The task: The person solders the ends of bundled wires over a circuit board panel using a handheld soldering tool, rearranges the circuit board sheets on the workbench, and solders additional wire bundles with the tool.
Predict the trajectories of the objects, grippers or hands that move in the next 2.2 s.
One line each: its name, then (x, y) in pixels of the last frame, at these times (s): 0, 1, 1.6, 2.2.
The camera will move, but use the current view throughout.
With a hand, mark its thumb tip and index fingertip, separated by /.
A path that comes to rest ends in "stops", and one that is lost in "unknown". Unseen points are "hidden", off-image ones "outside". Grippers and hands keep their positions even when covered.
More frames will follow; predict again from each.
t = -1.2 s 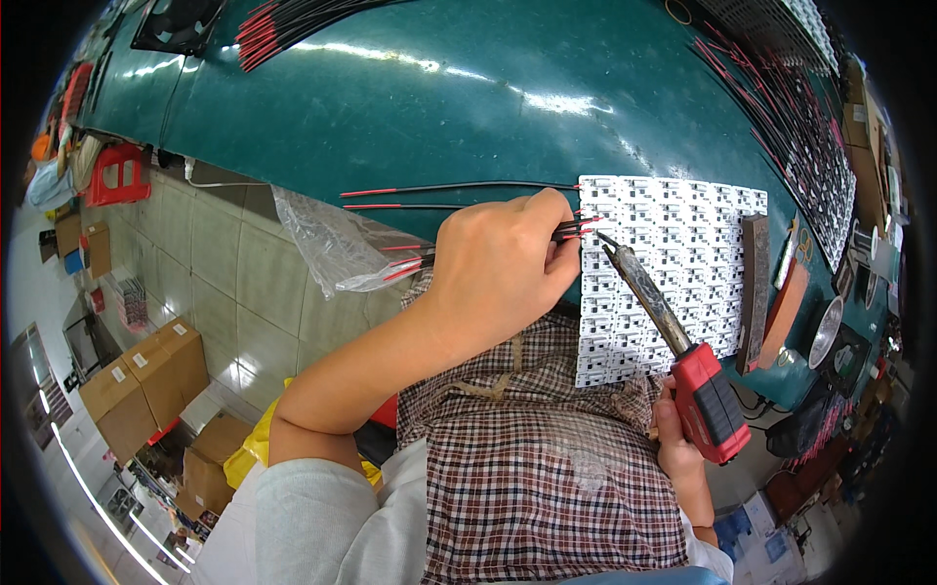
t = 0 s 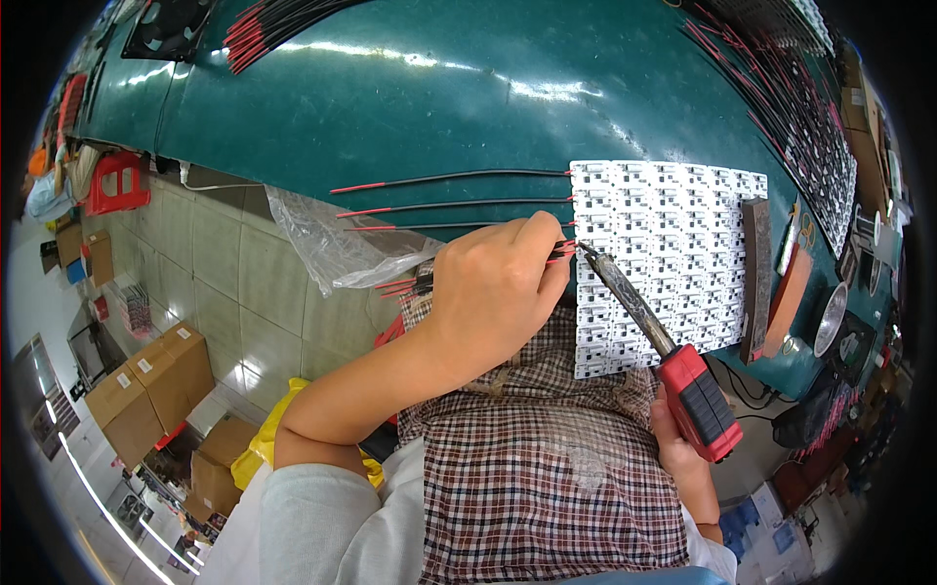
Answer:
red and black soldering gun: (676, 366) (694, 368) (708, 372) (683, 378)
small bundle of black wires with red ends: (476, 271) (477, 254) (463, 225) (473, 291)
left hand: (560, 253)/(546, 253) (556, 247)/(553, 247) (550, 216)/(549, 204) (559, 270)/(551, 263)
right hand: (644, 407)/(655, 386) (653, 411)/(662, 393) stops

